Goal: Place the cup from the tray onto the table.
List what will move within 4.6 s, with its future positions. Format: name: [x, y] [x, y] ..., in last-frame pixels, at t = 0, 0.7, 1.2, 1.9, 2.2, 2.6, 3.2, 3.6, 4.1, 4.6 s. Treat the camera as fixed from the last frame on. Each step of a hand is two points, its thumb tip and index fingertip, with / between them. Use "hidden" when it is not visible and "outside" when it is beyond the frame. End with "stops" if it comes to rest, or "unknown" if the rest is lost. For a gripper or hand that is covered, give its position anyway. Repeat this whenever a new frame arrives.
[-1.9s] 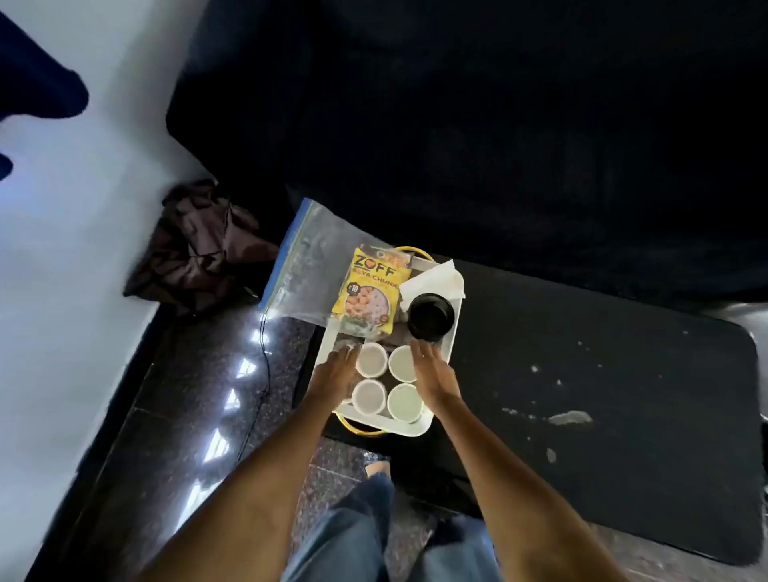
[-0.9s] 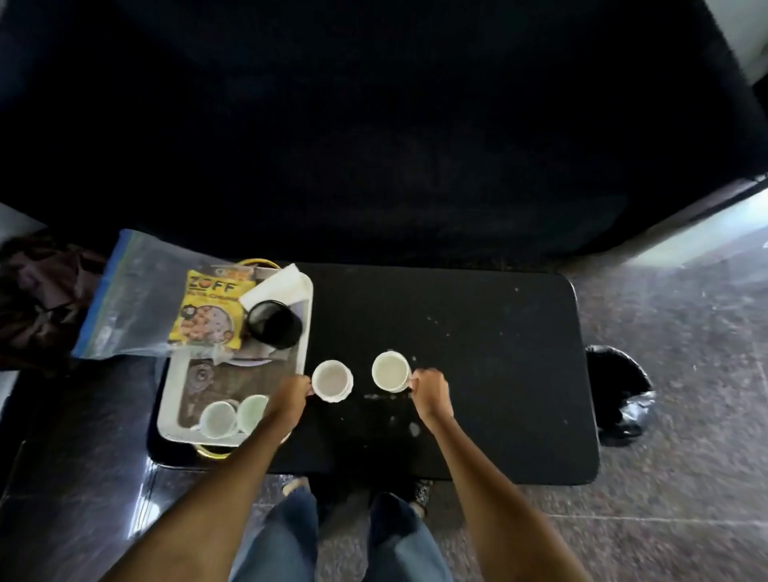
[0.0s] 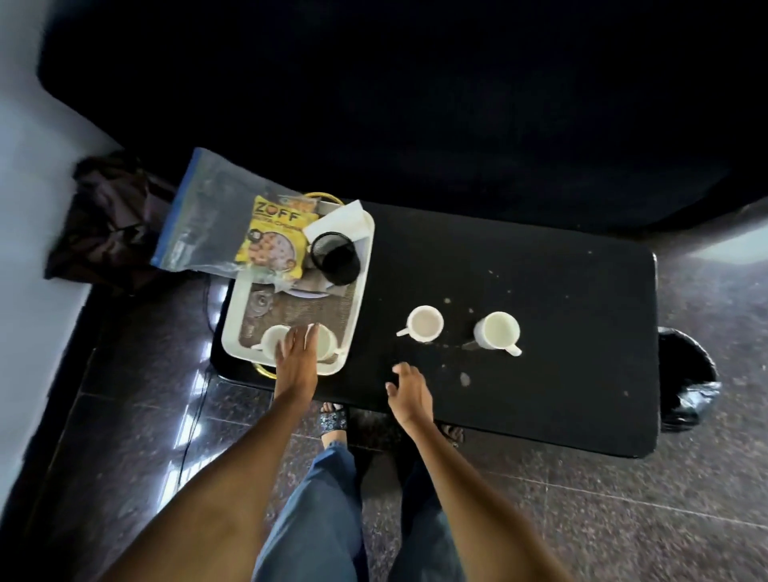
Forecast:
white scalloped cup: [424, 324] [424, 324] [424, 324] [424, 324] [424, 324] [427, 324] [440, 329] [441, 330] [437, 332] [435, 335]
white scalloped cup: [274, 342] [281, 338] [353, 380] [432, 391] stops
cream mug: [322, 342] [316, 342] [408, 384] [489, 392] stops
left hand: [303, 352]/[309, 319] [261, 344]/[258, 332] [332, 390]/[332, 386] [410, 397]/[408, 396] [410, 395]/[406, 376] [436, 341]/[409, 312] [430, 345]/[444, 309] [455, 345]/[426, 315] [435, 350]/[433, 312] [430, 353]/[432, 314]
right hand: [390, 381]/[396, 369] [331, 356]/[338, 354] [420, 404]/[422, 406] [498, 421]/[500, 435] [492, 417]/[503, 410] [488, 341]/[519, 327] [491, 353]/[502, 312] [484, 337]/[524, 334] [493, 358]/[513, 318] [495, 359]/[521, 335]

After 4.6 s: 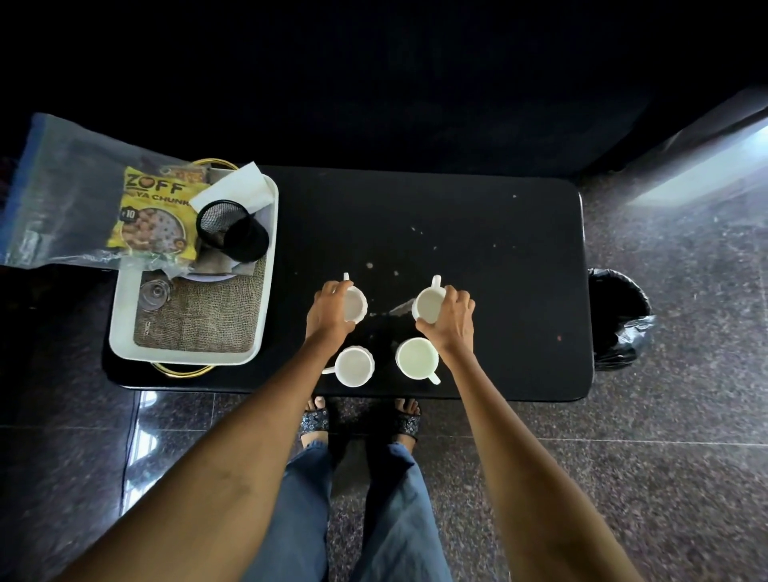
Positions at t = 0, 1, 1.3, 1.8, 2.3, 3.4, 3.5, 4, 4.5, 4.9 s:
cream mug: [416, 358] [416, 358] [413, 357] [432, 358] [429, 364] [429, 373] stops
left hand: [349, 324]/[348, 281] [367, 360]/[331, 313] [363, 384]/[355, 337] [375, 378]/[337, 344] [354, 385]/[337, 346] [356, 389]/[337, 351] [359, 387]/[338, 352] [361, 384]/[336, 355] [363, 386]/[331, 352] [339, 358]/[312, 338]
right hand: [419, 321]/[446, 292] [424, 354]/[453, 333] [406, 383]/[432, 340] [417, 376]/[450, 346] [421, 386]/[445, 347] [423, 396]/[445, 355] [422, 396]/[445, 354] [423, 395]/[444, 354] [419, 393]/[446, 352] [388, 369]/[411, 337]

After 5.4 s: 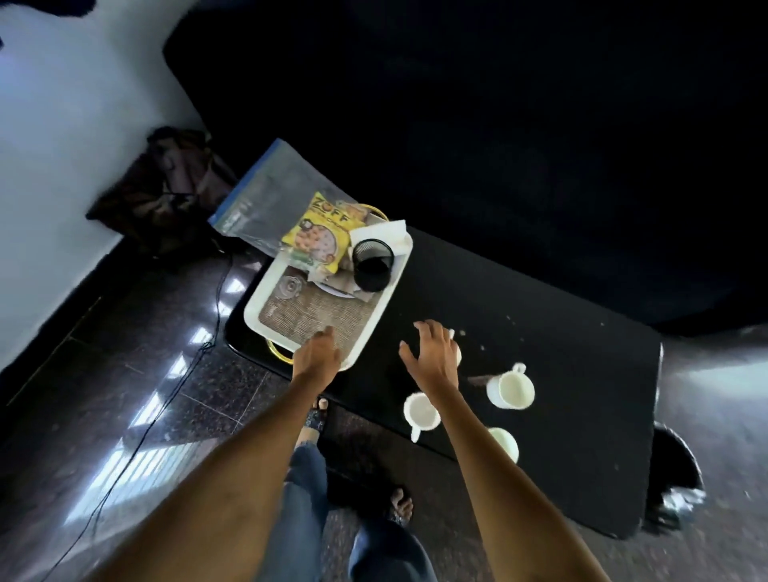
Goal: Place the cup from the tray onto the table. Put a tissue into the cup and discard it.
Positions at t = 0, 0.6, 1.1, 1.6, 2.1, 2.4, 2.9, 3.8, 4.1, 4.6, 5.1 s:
black mesh cup: [372, 264] [372, 264] [379, 266] [377, 281] [469, 381] [537, 424] [579, 451] [604, 439] stops
white tissue: [382, 234] [382, 234] [384, 237] [405, 241] [561, 365] [636, 446] [693, 509] [723, 525] [725, 493] [668, 511] [677, 472]
left hand: [337, 347]/[331, 335] [349, 285]/[341, 256] [374, 283]/[373, 239] [380, 299]/[369, 253] [480, 415]/[461, 348] [550, 461]/[536, 389] [588, 487]/[582, 418] [721, 474]/[663, 397] [721, 441]/[701, 460] [647, 505]/[648, 496] [632, 453]/[619, 442]
right hand: [404, 342]/[417, 323] [411, 251]/[428, 248] [395, 240]/[402, 230] [427, 259]/[430, 258] [578, 372]/[577, 366] [673, 454]/[666, 456] [729, 510]/[730, 510] [745, 516]/[737, 509] outside/[753, 475] [707, 542]/[696, 519] [738, 489]/[700, 462]

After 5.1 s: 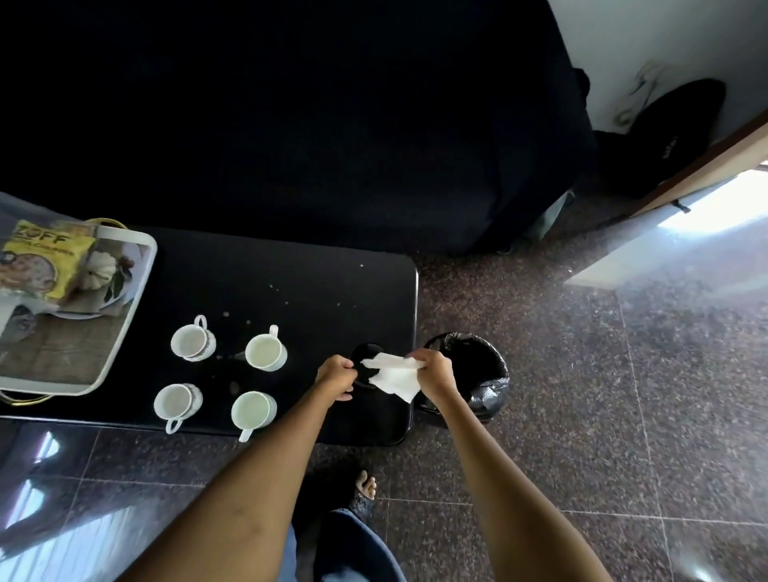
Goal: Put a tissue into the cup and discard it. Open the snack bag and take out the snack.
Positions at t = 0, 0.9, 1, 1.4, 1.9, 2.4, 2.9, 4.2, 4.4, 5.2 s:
white tissue: [396, 374] [376, 367] [378, 365] [365, 352] [363, 363] stops
clear zip bag with blue seal: [30, 252] [30, 252] [30, 252] [30, 252] [30, 252] [30, 252] [38, 251] [132, 266] [129, 270] [143, 291]
yellow Zoff snack packet: [42, 260] [42, 260] [42, 260] [42, 260] [42, 260] [42, 260] [44, 255] hidden hidden [91, 301]
left hand: [351, 372]/[351, 366] [360, 350]/[365, 343] [358, 349]/[363, 343] [336, 366]/[338, 340] [150, 353]/[166, 334] outside outside outside outside outside
right hand: [428, 371]/[407, 359] [398, 370]/[402, 360] [402, 367]/[401, 358] [372, 359]/[381, 338] [183, 343]/[200, 320] outside outside outside outside outside

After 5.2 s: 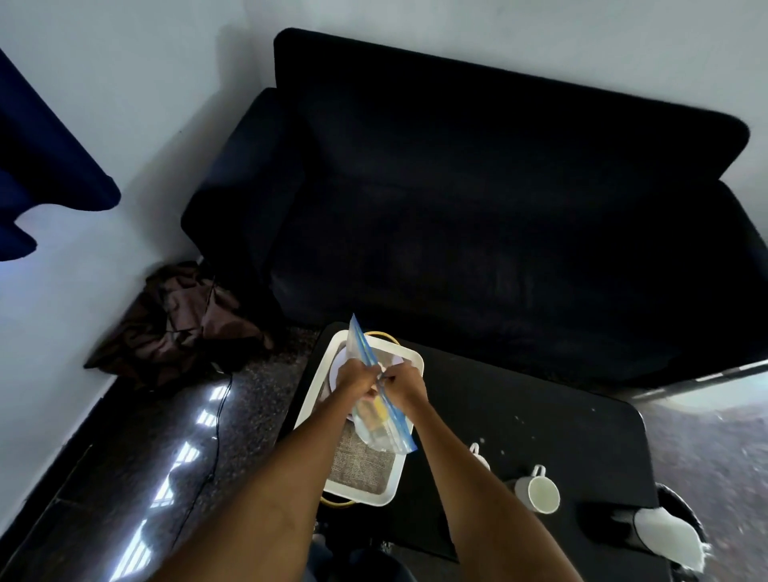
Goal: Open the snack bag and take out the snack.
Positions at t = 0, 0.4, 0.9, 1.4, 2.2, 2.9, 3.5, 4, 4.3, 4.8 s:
clear zip bag with blue seal: [380, 394] [383, 415] [380, 424] [380, 434] [377, 443] [372, 452] [378, 447] [375, 450] [378, 446] [381, 431]
yellow Zoff snack packet: [377, 410] [376, 415] [383, 422] [385, 428] [383, 437] [378, 437] [375, 437] [373, 445] [375, 442] [375, 411]
left hand: [377, 369]/[375, 380] [371, 379]/[370, 382] [366, 359]/[366, 367] [361, 370]/[359, 382] [360, 367]/[360, 378] [351, 377]/[351, 384] [354, 374]/[356, 380] [346, 370]/[340, 376] [351, 377]/[345, 390] [345, 389]/[337, 397]
right hand: [390, 379]/[384, 387] [381, 375]/[382, 370] [378, 364]/[375, 368] [376, 370]/[378, 382] [371, 372]/[372, 385] [376, 377]/[377, 378] [368, 380]/[362, 382] [369, 370]/[368, 375] [365, 383]/[364, 389] [389, 382]/[387, 386]

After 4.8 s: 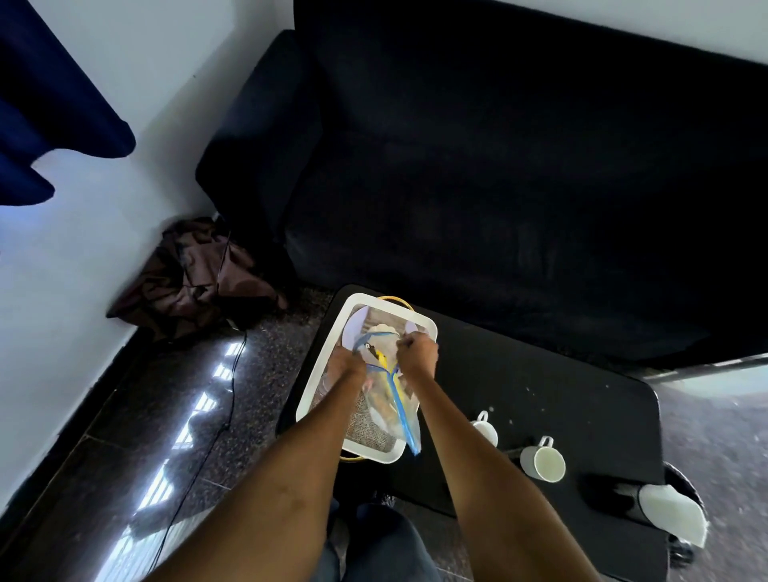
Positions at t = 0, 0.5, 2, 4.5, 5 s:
clear zip bag with blue seal: [391, 394] [386, 388] [368, 347] hidden [420, 380]
yellow Zoff snack packet: [386, 374] [384, 404] [376, 361] hidden hidden
left hand: [358, 350]/[350, 358] [374, 355]/[373, 371] [370, 387]/[358, 394] unknown
right hand: [404, 346]/[401, 350] [375, 357]/[383, 370] [384, 385]/[395, 384] unknown

